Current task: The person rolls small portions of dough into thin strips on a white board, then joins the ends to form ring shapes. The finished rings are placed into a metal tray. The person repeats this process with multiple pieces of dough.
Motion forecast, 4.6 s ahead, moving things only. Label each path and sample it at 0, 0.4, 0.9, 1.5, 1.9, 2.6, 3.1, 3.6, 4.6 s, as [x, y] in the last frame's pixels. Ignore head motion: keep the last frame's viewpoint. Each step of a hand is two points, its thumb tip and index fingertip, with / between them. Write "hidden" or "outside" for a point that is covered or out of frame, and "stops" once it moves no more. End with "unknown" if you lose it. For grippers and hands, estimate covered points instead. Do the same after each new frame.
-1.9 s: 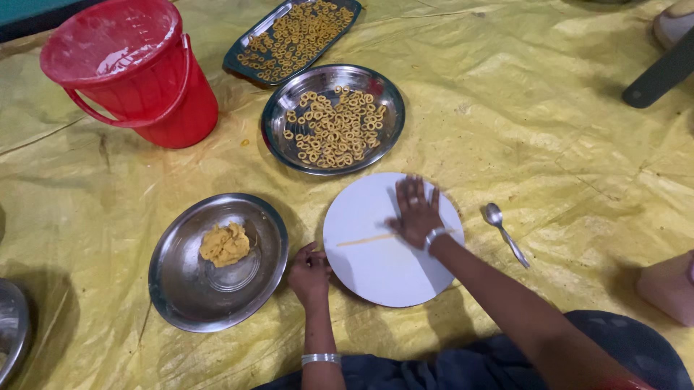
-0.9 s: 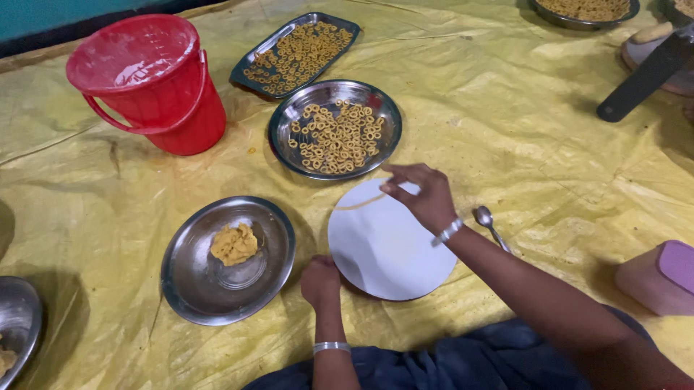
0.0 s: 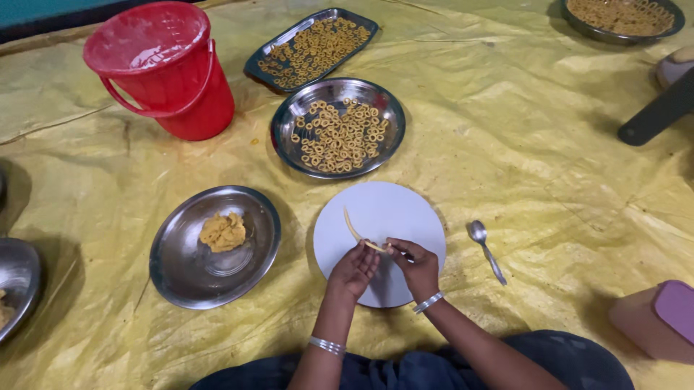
thin dough strip: [360, 238] [361, 233] [357, 234] [352, 225] [350, 226] [349, 229] [355, 231] [355, 231] [365, 237]
left hand: [361, 243]/[365, 242] [366, 246]/[363, 228] [365, 248]/[364, 232] [372, 252]/[367, 234] [376, 260]/[368, 234] [373, 269]/[367, 237] [373, 272]/[370, 249] [369, 269]/[366, 253] [346, 235]/[344, 233]
right hand: [391, 250]/[391, 241] [380, 250]/[379, 239] [378, 253]/[379, 247] [379, 254]/[378, 250] [378, 256]/[382, 251] [379, 266]/[375, 263] [383, 264]/[376, 253] [381, 269]/[382, 261] [382, 262]/[383, 258]

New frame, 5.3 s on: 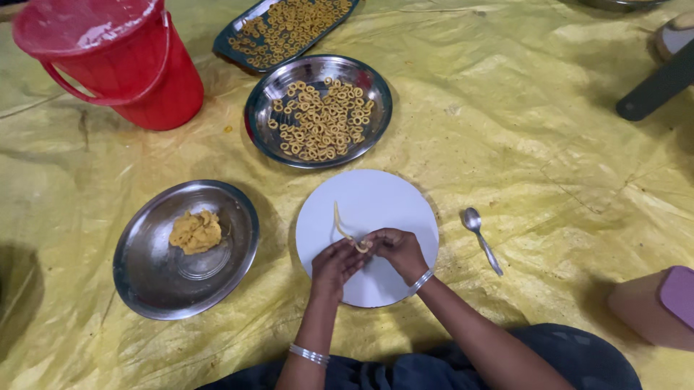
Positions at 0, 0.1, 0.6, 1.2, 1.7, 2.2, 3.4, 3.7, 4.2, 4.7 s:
thin dough strip: [344, 230] [345, 224] [351, 229] [349, 230] [349, 232] [351, 234] [358, 237] [360, 239] [365, 239] [368, 249]
left hand: [350, 244]/[350, 241] [349, 237]/[352, 241] [357, 247]/[361, 252] [358, 251]/[359, 260] [361, 256]/[364, 265] [361, 263]/[364, 273] [330, 181]/[337, 185] [316, 159]/[319, 155] [367, 264]/[370, 260] [363, 250]/[364, 246]
right hand: [371, 246]/[367, 240] [369, 251]/[366, 242] [365, 253]/[365, 246] [363, 255]/[363, 248] [365, 255]/[362, 248] [370, 264]/[361, 256] [374, 248]/[372, 238] [375, 248]/[373, 239] [393, 250]/[392, 248] [383, 247]/[381, 241]

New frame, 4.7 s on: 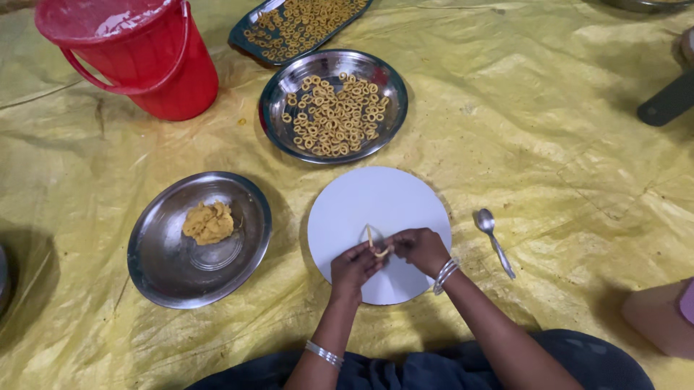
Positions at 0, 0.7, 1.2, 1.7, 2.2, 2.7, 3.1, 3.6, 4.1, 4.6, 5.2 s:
thin dough strip: [376, 248] [377, 251] [377, 255] [380, 264] [380, 270] [387, 251] [386, 251] [383, 248] [384, 248] [388, 233] [377, 243]
left hand: [372, 249]/[372, 245] [370, 245]/[375, 251] [371, 251]/[366, 242] [375, 263]/[358, 239] [376, 265]/[369, 240] [375, 273]/[378, 253] [331, 163]/[332, 136] [304, 141]/[293, 117] [310, 107]/[308, 86] [375, 266]/[381, 258] [367, 240]/[371, 240]
right hand: [392, 247]/[390, 241] [382, 254]/[379, 232] [381, 253]/[377, 235] [386, 257]/[377, 245] [386, 264]/[380, 258] [387, 252]/[383, 249] [387, 252]/[384, 247] [385, 250]/[381, 245] [388, 248]/[382, 243] [388, 237]/[386, 230] [385, 244]/[382, 235]

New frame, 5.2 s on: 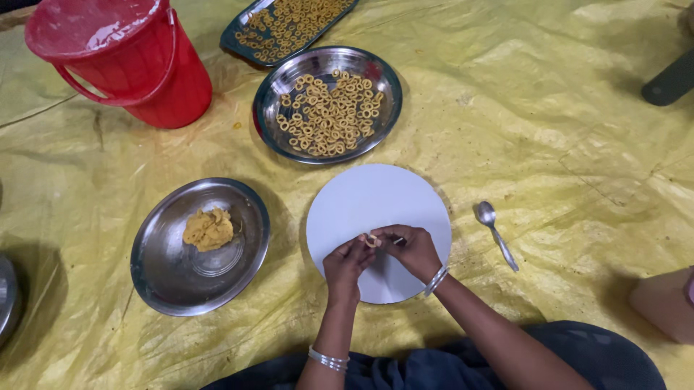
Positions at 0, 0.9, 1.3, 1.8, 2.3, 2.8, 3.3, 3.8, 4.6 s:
thin dough strip: [371, 241] [372, 250] [372, 256] [367, 252] hidden hidden hidden hidden hidden
steel dough plate: [200, 247] [200, 247] [200, 247] [200, 247] [200, 247] [204, 243] [217, 250] [207, 257] [186, 263]
large yellow dough lump: [208, 229] [208, 229] [208, 229] [208, 229] [208, 229] [208, 229] [225, 232] [214, 239] [212, 237]
left hand: [361, 238]/[366, 238] [366, 244]/[367, 248] [369, 253]/[362, 241] [365, 254]/[362, 239] [332, 138]/[324, 130] [278, 242]/[271, 225] [266, 292]/[261, 270] [188, 281]/[132, 280] [207, 244]/[192, 244]
right hand: [379, 242]/[376, 233] [379, 250]/[372, 243] [376, 253]/[366, 226] [393, 234]/[388, 216] [390, 234]/[387, 225] [387, 235]/[385, 227] [379, 248]/[379, 242] [223, 256]/[222, 207] [225, 236]/[225, 230]

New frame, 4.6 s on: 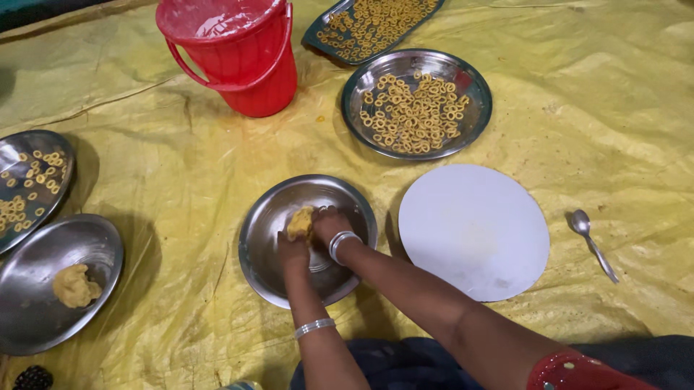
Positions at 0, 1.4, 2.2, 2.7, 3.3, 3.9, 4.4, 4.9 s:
large yellow dough lump: [301, 223] [310, 221] [284, 224] [317, 231] stops
small yellow dough portion: hidden hidden [342, 249] [478, 246] [435, 212] [442, 230] [449, 244] [463, 235]
left hand: [303, 229]/[285, 228] [304, 224]/[302, 213] [285, 218]/[273, 219] [319, 227]/[294, 214] [411, 253]/[408, 226] [414, 249]/[410, 225] [413, 249]/[408, 223] [434, 263]/[421, 228]
right hand: [321, 222]/[319, 216] [327, 241]/[330, 238] [348, 261]/[353, 239] [478, 259]/[481, 228] [426, 213]/[438, 209] [434, 201]/[453, 169] [447, 260]/[455, 215] [466, 253]/[478, 227]

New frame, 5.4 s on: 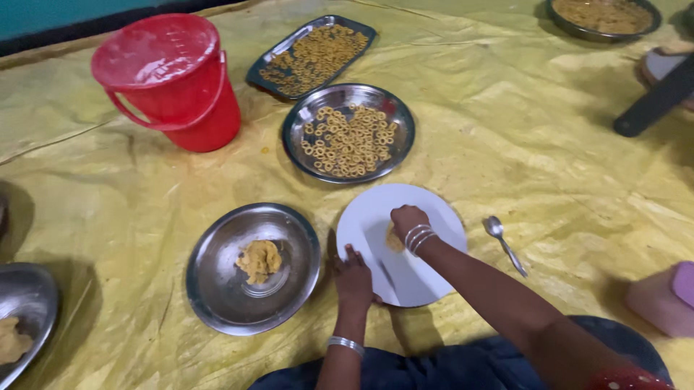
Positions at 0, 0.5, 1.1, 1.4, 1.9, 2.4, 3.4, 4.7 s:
small yellow dough portion: [395, 237] [396, 236] hidden hidden hidden [388, 253] [398, 248] hidden
left hand: [378, 301]/[355, 250] [378, 299]/[356, 249] [375, 305]/[362, 265] [374, 304]/[362, 262] [375, 300]/[362, 264] [368, 290]/[357, 259] [373, 298]/[360, 257] [370, 300]/[360, 263]
right hand: [395, 231]/[398, 224] [405, 248]/[395, 230] [370, 227]/[381, 220] [368, 218]/[380, 212] [381, 232]/[392, 218] [386, 290]/[389, 237] [398, 256]/[388, 234] [365, 220]/[379, 225]

